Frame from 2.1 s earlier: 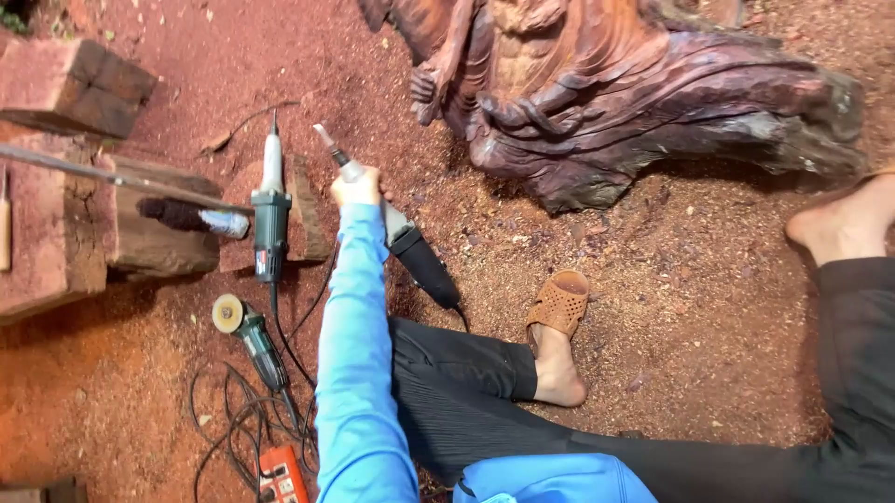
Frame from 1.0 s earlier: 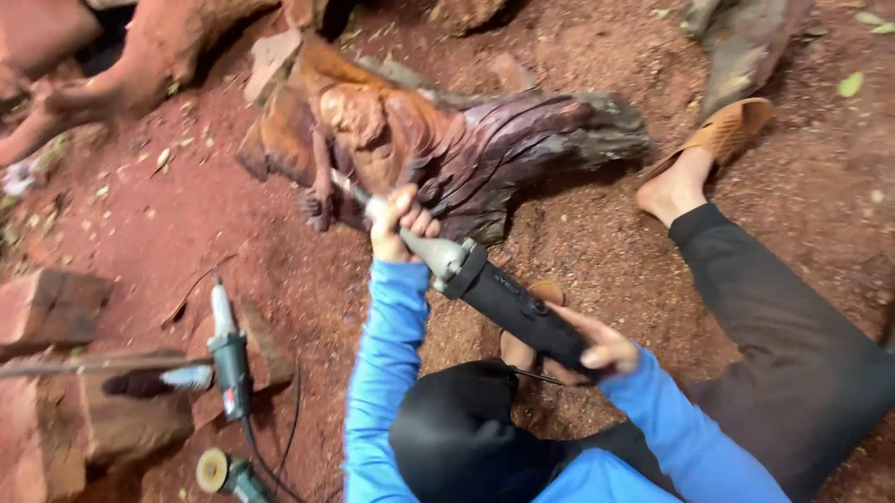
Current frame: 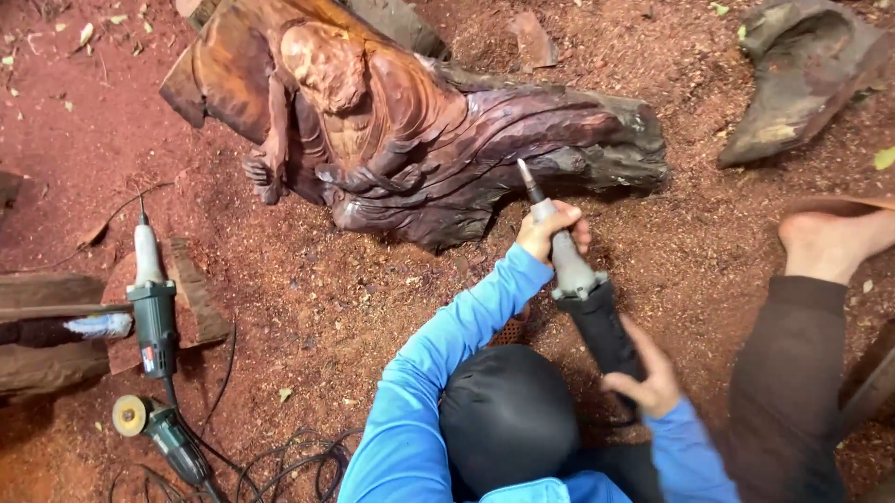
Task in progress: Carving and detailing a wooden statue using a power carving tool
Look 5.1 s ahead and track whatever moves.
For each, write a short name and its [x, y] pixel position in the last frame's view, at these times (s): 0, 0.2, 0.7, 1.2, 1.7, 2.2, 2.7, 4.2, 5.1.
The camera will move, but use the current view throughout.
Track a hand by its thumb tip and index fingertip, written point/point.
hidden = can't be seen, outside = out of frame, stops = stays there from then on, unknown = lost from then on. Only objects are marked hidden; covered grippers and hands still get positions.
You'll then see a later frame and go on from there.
black and silver corded die grinder: [585, 299] [597, 284] [570, 302] [546, 257] [548, 256] [558, 256] [556, 258] [560, 253] [574, 243]
left hand: [580, 214]/[575, 216] [560, 200]/[569, 205] [546, 213]/[561, 216] [499, 206]/[501, 191] [506, 199]/[504, 191] [528, 192]/[515, 196] [527, 195]/[518, 192] [535, 186]/[527, 188] [536, 179]/[541, 172]
right hand: [606, 378]/[625, 319] [652, 361]/[651, 305] [601, 383]/[603, 313] [586, 318]/[587, 266] [580, 315]/[583, 269] [578, 319]/[586, 276] [578, 317]/[585, 273] [578, 324]/[594, 254] [607, 310]/[613, 241]

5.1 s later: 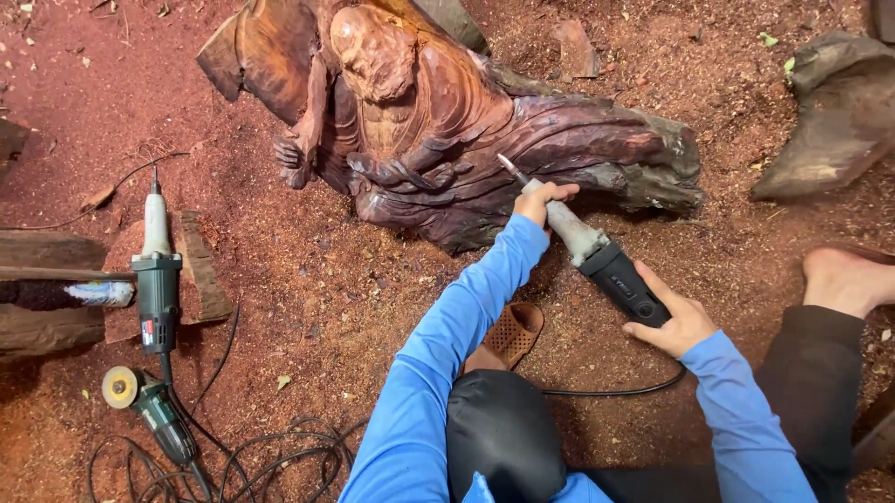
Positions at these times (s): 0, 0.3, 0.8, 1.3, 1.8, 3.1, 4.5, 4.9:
black and silver corded die grinder: [597, 257] [602, 258] [605, 255] [609, 252] [612, 250] [520, 322] [639, 213] [555, 219]
left hand: [565, 189]/[571, 182] [581, 188]/[567, 189] [590, 182]/[574, 182] [601, 173]/[574, 178] [599, 175]/[582, 179] [488, 236]/[496, 229] [515, 111]/[541, 86] [482, 163]/[488, 160]
right hand: [624, 329]/[637, 259] [621, 334]/[641, 264] [613, 337]/[643, 265] [610, 339]/[643, 267] [619, 339]/[650, 268] [632, 454]/[588, 379] [817, 357]/[814, 249] [673, 288]/[676, 231]

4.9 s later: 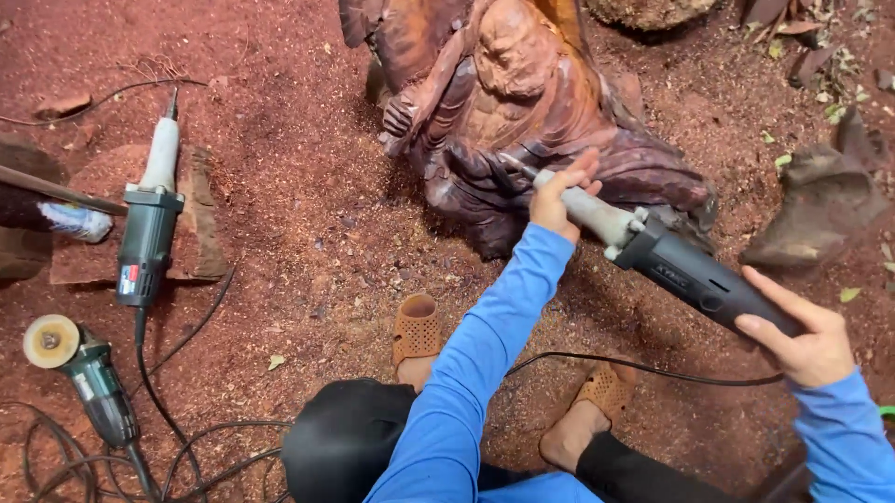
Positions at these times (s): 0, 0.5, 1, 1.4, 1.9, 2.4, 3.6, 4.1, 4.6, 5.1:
black and silver corded die grinder: [640, 242] [614, 188] [627, 192] [611, 192] [595, 189] [597, 190] [603, 173] [609, 175] stops
left hand: [580, 176]/[585, 174] [549, 136]/[536, 151] [566, 128]/[557, 137] [562, 126]/[558, 136] [541, 138]/[540, 150] [549, 129]/[545, 138] [546, 121]/[536, 131] [551, 121]/[543, 127] [554, 120]/[556, 117] [555, 117]/[559, 115]
right hand: [740, 322]/[749, 273] [733, 244]/[737, 192] [727, 257]/[733, 215] [717, 265]/[726, 217] [702, 265]/[718, 204] [694, 273]/[715, 216] [731, 247]/[741, 182] [736, 251]/[748, 189] [734, 254]/[746, 196] [731, 261]/[746, 200]

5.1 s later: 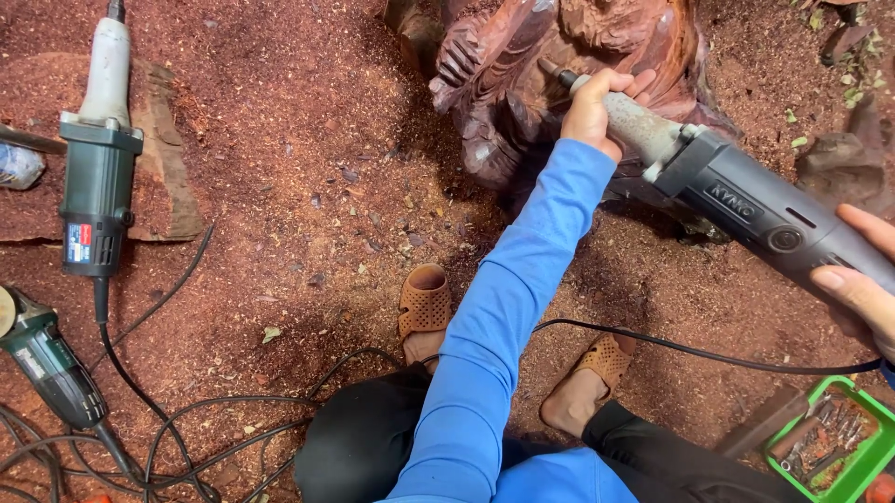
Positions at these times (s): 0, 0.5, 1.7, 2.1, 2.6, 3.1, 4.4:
black and silver corded die grinder: [688, 162] [683, 166] [685, 180] [687, 189] [686, 186] [681, 199] [695, 202]
left hand: [628, 79]/[626, 75] [628, 79]/[627, 75] [632, 97]/[619, 102] [642, 101]/[634, 100] [637, 108]/[628, 109] [624, 126]/[620, 136] [646, 127]/[641, 130]
right hand: [824, 276]/[844, 207] [812, 281]/[830, 214] [791, 265]/[804, 225] [768, 280]/[781, 240] [776, 270]/[778, 233] [783, 289]/[801, 243] [779, 271]/[787, 233]

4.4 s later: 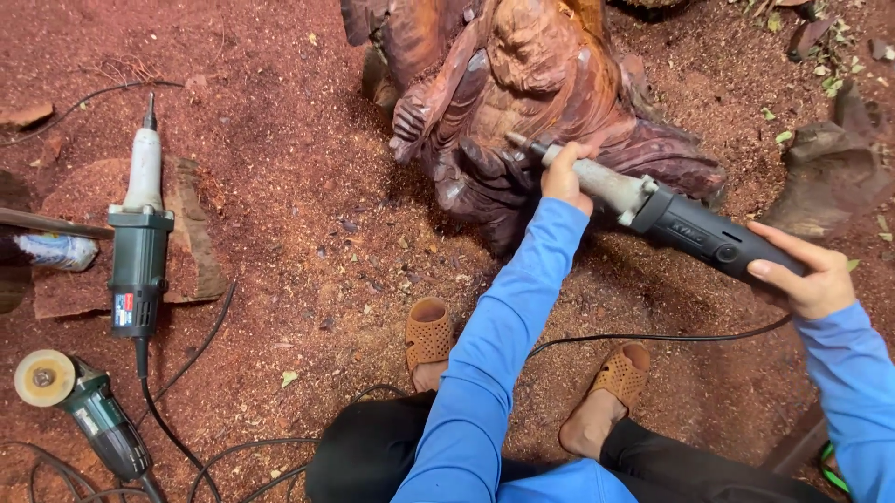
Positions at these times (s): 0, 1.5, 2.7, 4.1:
left hand: [589, 151]/[586, 154] [595, 139]/[570, 153] [588, 142]/[583, 135] [588, 130]/[579, 129]
right hand: [748, 266]/[750, 228] [730, 266]/[730, 231] [750, 237]/[742, 204] [747, 255]/[751, 219]

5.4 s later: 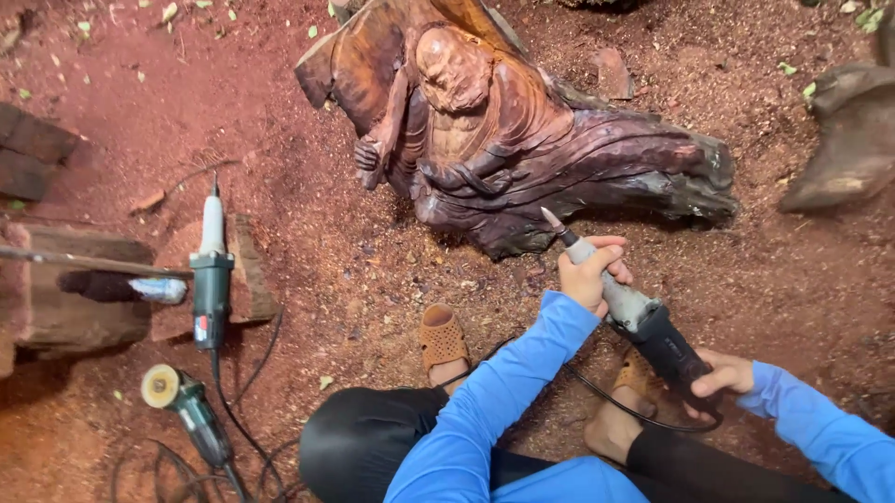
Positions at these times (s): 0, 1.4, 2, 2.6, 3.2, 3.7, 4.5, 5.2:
black and silver corded die grinder: [647, 323] [620, 185] [629, 189] [651, 262] [645, 300] [645, 302] [637, 270] [637, 259]
left hand: [619, 247]/[623, 244] [543, 156]/[545, 159] [554, 160]/[550, 168] [613, 179]/[608, 173] [603, 236]/[603, 226] [605, 227]/[599, 231] [621, 193]/[628, 181] [611, 190]/[616, 190]
right hand: [694, 395]/[671, 381] [734, 200]/[726, 169] [732, 207]/[717, 186] [708, 307]/[682, 301] [711, 352]/[685, 344] [726, 377]/[694, 325] [679, 331]/[673, 290] [688, 317]/[683, 280]

